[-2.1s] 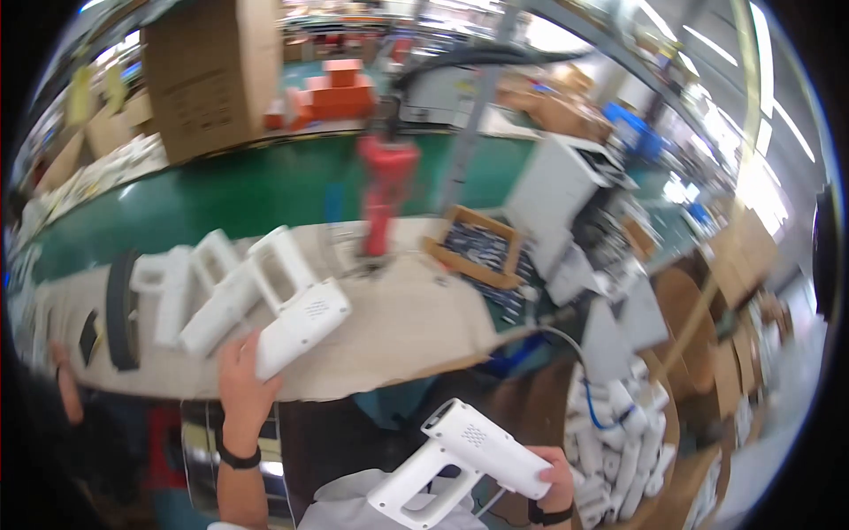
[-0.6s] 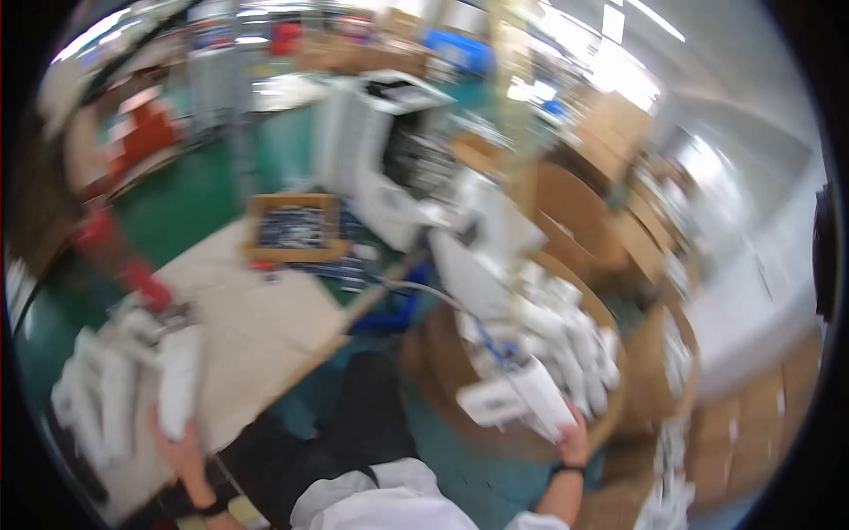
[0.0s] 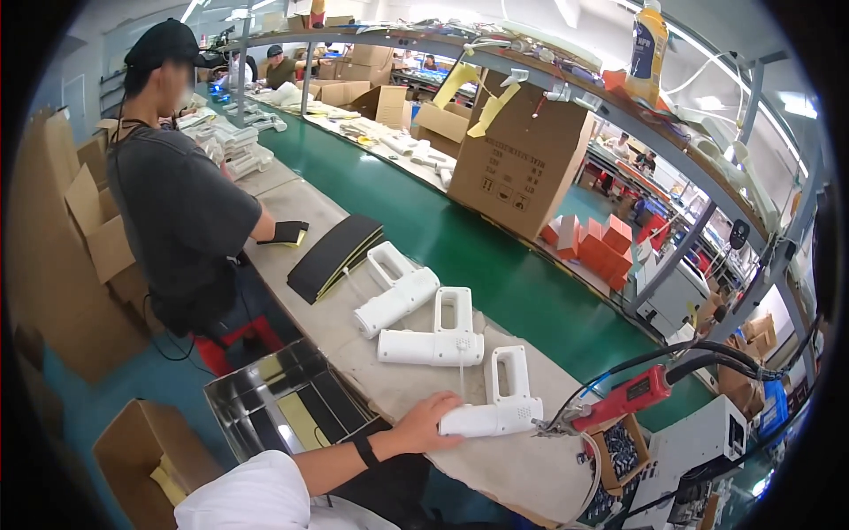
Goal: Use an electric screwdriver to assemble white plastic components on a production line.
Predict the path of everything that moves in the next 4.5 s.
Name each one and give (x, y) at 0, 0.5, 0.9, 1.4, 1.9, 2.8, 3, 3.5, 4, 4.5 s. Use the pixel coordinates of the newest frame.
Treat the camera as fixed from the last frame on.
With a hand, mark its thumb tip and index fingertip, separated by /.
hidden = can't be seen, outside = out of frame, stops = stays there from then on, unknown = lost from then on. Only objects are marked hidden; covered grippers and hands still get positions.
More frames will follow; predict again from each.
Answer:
red hanging electric screwdriver: (624, 400) (624, 400) (624, 400) (624, 400) (624, 400) (624, 400) (624, 400) (639, 393) (636, 434) (631, 436)
left hand: (461, 437)/(461, 399) (449, 431)/(455, 396) (444, 430)/(451, 395) (446, 431)/(452, 394) (452, 434)/(450, 399) (459, 429)/(464, 395) (462, 430)/(468, 400) (449, 431)/(454, 399) stops

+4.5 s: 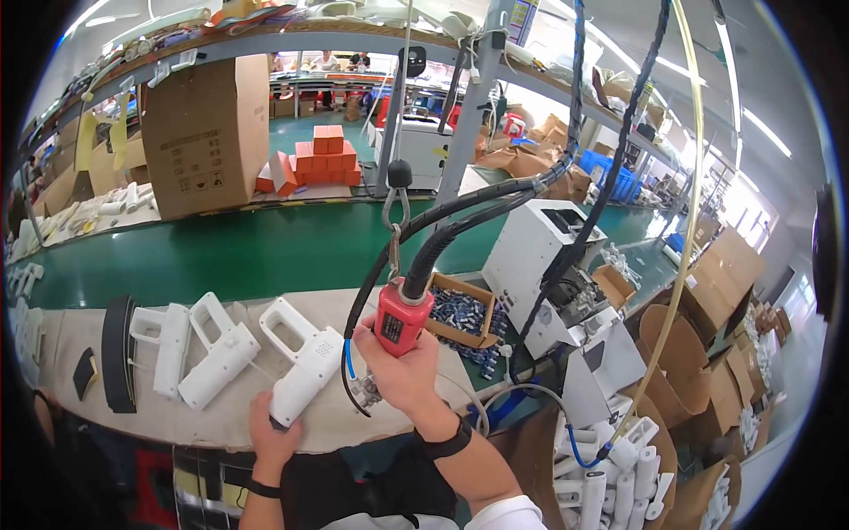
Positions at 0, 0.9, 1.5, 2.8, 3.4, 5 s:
white plastic spray gun housing: (306, 364) (299, 368) (322, 368) (315, 378) (317, 378) (306, 382)
red hanging electric screwdriver: (399, 325) (400, 363) (429, 371) (457, 290) (405, 280) (418, 297)
left hand: (295, 422)/(272, 394) (293, 422)/(270, 396) (315, 458)/(305, 417) (373, 385)/(352, 363) (377, 385)/(355, 364) (366, 375)/(352, 364)
right hand: (360, 329)/(363, 324) (359, 374)/(363, 358) (382, 391)/(398, 347) (412, 294)/(423, 287) (371, 281)/(377, 278) (372, 305)/(377, 304)

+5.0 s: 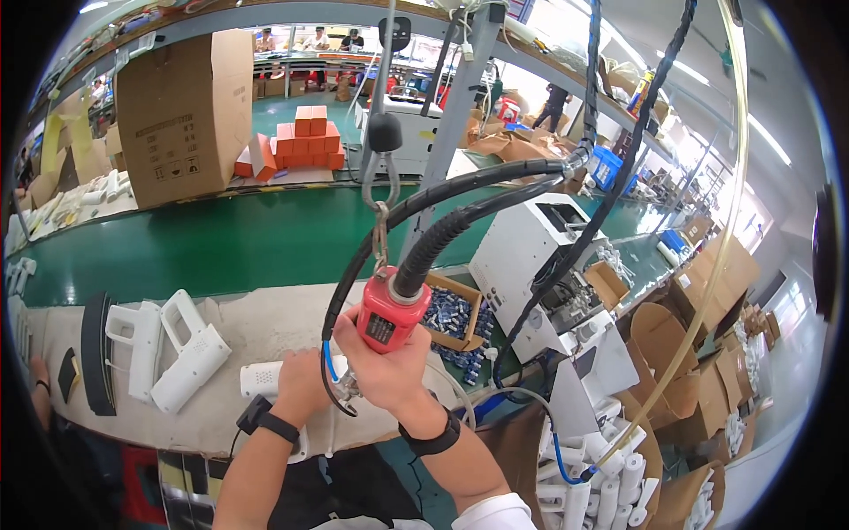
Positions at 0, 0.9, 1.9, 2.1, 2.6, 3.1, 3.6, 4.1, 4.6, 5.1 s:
red hanging electric screwdriver: (387, 318) (388, 323) (388, 326) (388, 326) (391, 328) (390, 334) (391, 334) (391, 333) (390, 334) (386, 339)
right hand: (337, 321)/(343, 320) (337, 328)/(343, 323) (339, 331)/(345, 327) (338, 333)/(344, 328) (339, 334)/(345, 329) (339, 338)/(344, 332) (341, 337)/(346, 333) (340, 339)/(345, 333) stops

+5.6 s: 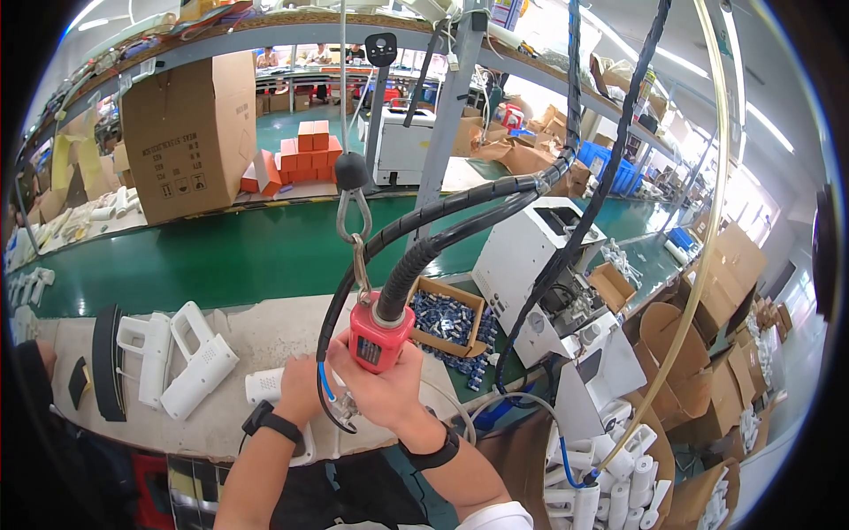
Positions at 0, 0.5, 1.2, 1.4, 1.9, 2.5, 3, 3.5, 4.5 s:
white plastic spray gun housing: (284, 390) (289, 376) (302, 379) (303, 383) (309, 383) (311, 379) (316, 390) (312, 390) (306, 388)
red hanging electric screwdriver: (377, 338) (371, 331) (397, 312) (365, 292) (304, 271) (336, 279) (305, 304) (317, 302) (325, 301)
left hand: (333, 378)/(323, 367) (313, 380)/(293, 344) (307, 402)/(287, 362) (313, 405)/(292, 364) (318, 411)/(291, 376) (320, 403)/(294, 371) (323, 399)/(299, 365) (320, 399)/(305, 362) (303, 406)/(280, 354)
right hand: (330, 346)/(336, 343) (327, 342)/(337, 335) (346, 312)/(352, 306) (318, 292)/(322, 289) (269, 275)/(272, 278) (285, 284)/(286, 285) (276, 309)/(280, 313) (279, 308)/(281, 310) (284, 306)/(289, 308)

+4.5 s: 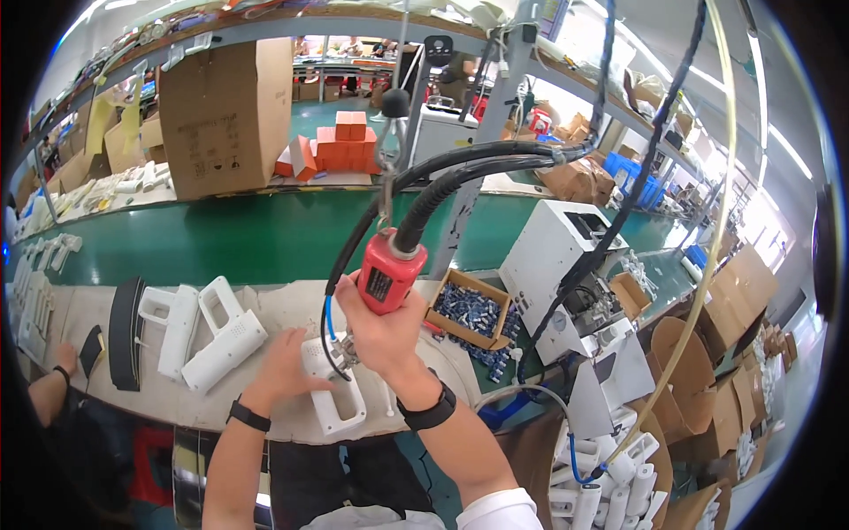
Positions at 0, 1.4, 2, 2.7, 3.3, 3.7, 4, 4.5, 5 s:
white plastic spray gun housing: (337, 367) (365, 365) (362, 366) (365, 362) (373, 351) (368, 376) stops
red hanging electric screwdriver: (386, 278) (386, 247) (355, 245) (380, 250) (307, 299) (365, 270) (356, 273) (363, 276) (389, 279)
left hand: (332, 385)/(315, 332) (357, 389)/(326, 347) (357, 387)/(328, 356) (358, 382)/(322, 343) (356, 397)/(331, 338) (356, 393)/(319, 342) stops
right hand: (345, 280)/(349, 282) (335, 248)/(340, 252) (313, 250)/(316, 253) (316, 257)/(319, 259) (281, 301)/(288, 289) (322, 270)/(325, 279) (316, 276)/(322, 283) (321, 277)/(325, 282) (341, 281)/(344, 281)

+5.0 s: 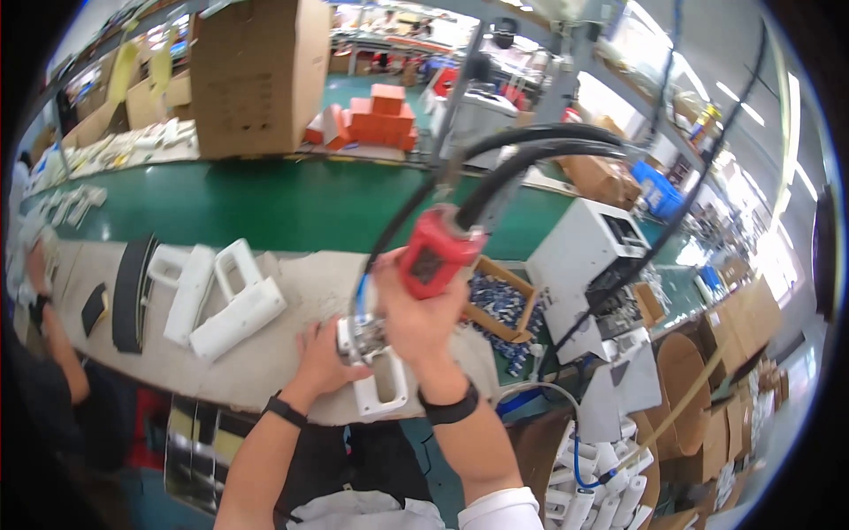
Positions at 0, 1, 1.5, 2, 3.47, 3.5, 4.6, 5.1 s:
white plastic spray gun housing: (378, 358) (374, 344) (368, 301) (366, 301) (312, 365) (309, 374) (457, 489) outside
red hanging electric screwdriver: (431, 260) (412, 272) (480, 286) (437, 285) (449, 279) stops
left hand: (369, 374)/(335, 318) (380, 379)/(340, 327) (359, 338)/(327, 293) (360, 338)/(327, 294) (292, 403)/(258, 346) (280, 416)/(244, 357) (200, 380)/(183, 341) unknown
right hand: (381, 258)/(384, 258) (376, 270)/(379, 267) (426, 279)/(431, 280) (403, 281)/(405, 281) (438, 377)/(472, 348) (434, 392)/(464, 362) (510, 504)/(501, 475) outside

